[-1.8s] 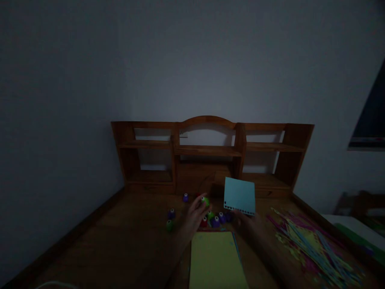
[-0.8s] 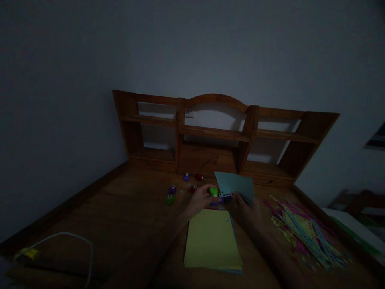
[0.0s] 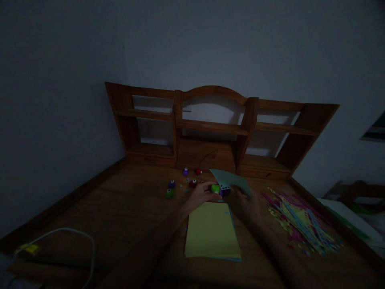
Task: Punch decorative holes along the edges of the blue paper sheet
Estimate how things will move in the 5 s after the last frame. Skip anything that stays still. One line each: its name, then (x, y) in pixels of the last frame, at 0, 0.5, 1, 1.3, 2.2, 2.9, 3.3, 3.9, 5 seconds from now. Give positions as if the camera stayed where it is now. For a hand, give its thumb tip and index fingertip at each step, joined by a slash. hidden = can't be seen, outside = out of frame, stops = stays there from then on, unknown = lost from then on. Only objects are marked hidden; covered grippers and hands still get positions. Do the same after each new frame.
left hand: (220, 198)/(219, 186) (220, 193)/(218, 186) (219, 189)/(220, 188) (218, 190)/(220, 189) (220, 190)/(220, 189) (220, 191)/(220, 189) (219, 188)/(219, 188) (214, 182)/(215, 182) (222, 193)/(218, 183)
right hand: (234, 189)/(231, 188) (230, 190)/(229, 193) (227, 191)/(230, 193) (227, 191)/(230, 193) (227, 192)/(230, 193) (226, 193)/(229, 194) (226, 192)/(225, 196) (228, 189)/(228, 194) (231, 188)/(233, 195)

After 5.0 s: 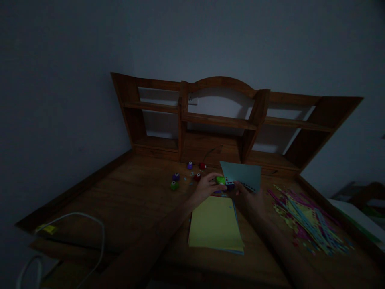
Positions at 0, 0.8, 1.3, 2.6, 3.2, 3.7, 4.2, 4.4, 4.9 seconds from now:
blue paper sheet: (242, 176) (237, 175) (234, 174) stops

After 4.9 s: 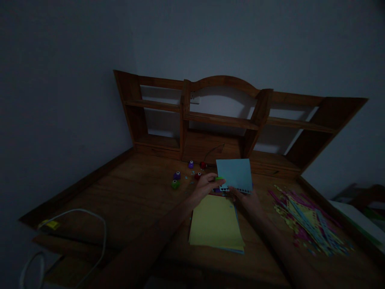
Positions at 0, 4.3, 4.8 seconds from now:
green craft punch: (220, 180) (207, 173) (199, 173)
left hand: (226, 181)/(224, 180) (203, 164)/(211, 172) unknown

